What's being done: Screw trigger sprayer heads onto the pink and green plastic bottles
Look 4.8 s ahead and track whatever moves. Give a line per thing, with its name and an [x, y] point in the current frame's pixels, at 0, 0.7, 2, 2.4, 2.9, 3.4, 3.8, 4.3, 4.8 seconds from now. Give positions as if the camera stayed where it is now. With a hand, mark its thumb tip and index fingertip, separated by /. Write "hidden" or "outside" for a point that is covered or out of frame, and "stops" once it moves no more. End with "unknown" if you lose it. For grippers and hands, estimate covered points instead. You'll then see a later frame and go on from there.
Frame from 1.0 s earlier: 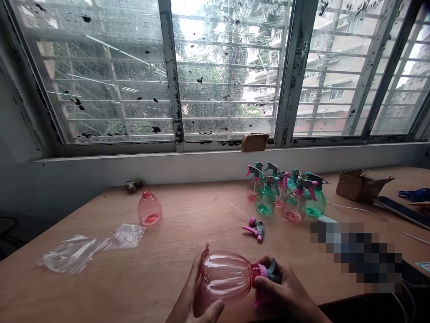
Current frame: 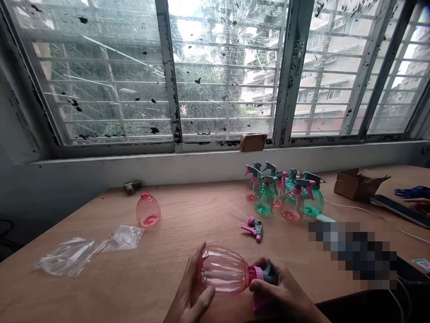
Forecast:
left hand: [210, 282]/[203, 246] [202, 267]/[204, 246] [209, 281]/[205, 249] [211, 280]/[205, 247] [209, 280]/[204, 248] [217, 282]/[208, 247] [210, 280]/[206, 247] [215, 288]/[204, 245] [218, 292]/[205, 247]
right hand: [249, 284]/[252, 277] [249, 283]/[252, 278] [250, 281]/[252, 277] [250, 279]/[252, 274] [249, 279]/[251, 274] [251, 275]/[253, 272] [252, 275]/[254, 272] [250, 277]/[253, 275] [251, 280]/[253, 278]

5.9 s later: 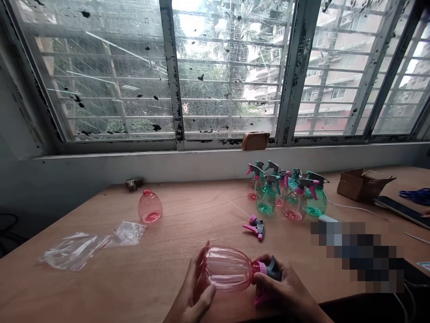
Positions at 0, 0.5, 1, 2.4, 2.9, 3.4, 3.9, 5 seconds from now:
left hand: [212, 278]/[208, 246] [216, 290]/[199, 245] [206, 263]/[208, 248] [213, 283]/[204, 247] [210, 279]/[202, 245] [207, 274]/[200, 247] [211, 274]/[208, 246] [206, 285]/[205, 245]

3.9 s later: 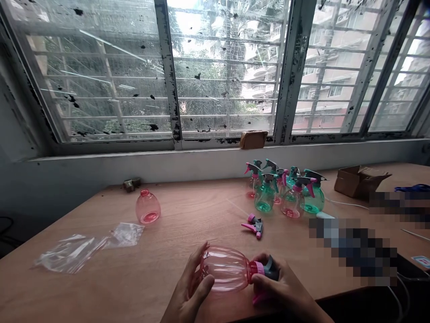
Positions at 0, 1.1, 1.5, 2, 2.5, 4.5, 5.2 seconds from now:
translucent pink plastic bottle: [224, 268] [226, 271] [226, 270] [227, 271] [227, 273] [258, 259] [281, 210]
pink and grey trigger sprayer head: [268, 269] [269, 271] [268, 271] [269, 271] [268, 271] [293, 232] [286, 190]
left hand: [209, 273]/[207, 245] [204, 285]/[204, 244] [212, 287]/[204, 245] [216, 293]/[205, 246] [211, 286]/[206, 247] [222, 288]/[213, 248] [167, 203]/[141, 192]
right hand: [251, 277]/[252, 271] [252, 279]/[253, 272] [252, 279]/[253, 274] [251, 276]/[253, 273] [250, 277]/[254, 275] [266, 266]/[266, 237] [273, 206]/[284, 197]

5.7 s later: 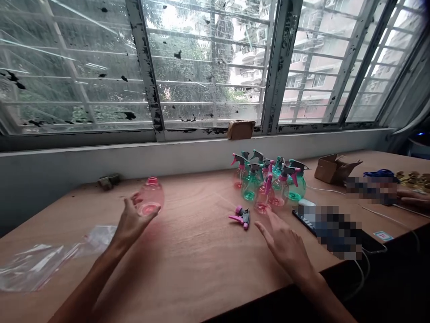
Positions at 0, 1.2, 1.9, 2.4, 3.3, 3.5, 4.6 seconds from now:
translucent pink plastic bottle: [150, 198] [175, 262] [191, 269] [204, 271] [210, 278] [212, 278] [211, 274]
pink and grey trigger sprayer head: [243, 216] [249, 240] [253, 252] [252, 248] [259, 254] [260, 252] [261, 258]
left hand: [159, 206]/[137, 192] [161, 262]/[163, 249] [177, 268]/[171, 243] [190, 263]/[188, 244] [202, 285]/[196, 250] [207, 290]/[191, 245] [183, 272]/[190, 246]
right hand: [258, 222]/[265, 206] [253, 245]/[242, 233] [251, 255]/[244, 242] [245, 258]/[236, 247] [241, 264]/[241, 256] [243, 259]/[243, 254] [243, 266]/[242, 256]

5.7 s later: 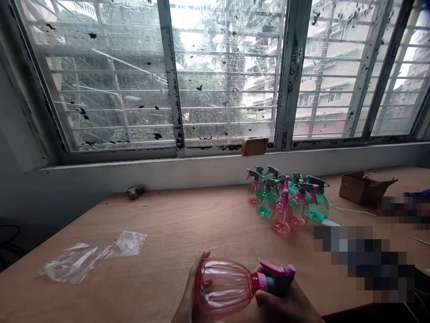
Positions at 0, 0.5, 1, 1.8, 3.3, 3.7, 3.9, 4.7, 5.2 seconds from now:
left hand: [216, 316]/[203, 255] [211, 292]/[206, 255] [193, 289]/[201, 256] [202, 281]/[202, 258] [209, 293]/[205, 254] [217, 306]/[207, 257] [208, 285]/[205, 255] [202, 279]/[205, 259] [205, 286]/[204, 254]
right hand: [256, 294]/[255, 281] [261, 282]/[257, 273] [257, 287]/[255, 283] [257, 285]/[255, 278] [253, 288]/[255, 285] stops

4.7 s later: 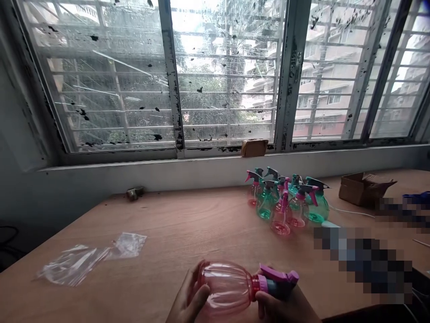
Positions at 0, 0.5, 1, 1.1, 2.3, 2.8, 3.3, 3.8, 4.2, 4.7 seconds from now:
left hand: [202, 281]/[205, 261] [205, 288]/[204, 256] [210, 304]/[206, 257] [208, 298]/[204, 257] [206, 290]/[203, 257] unknown

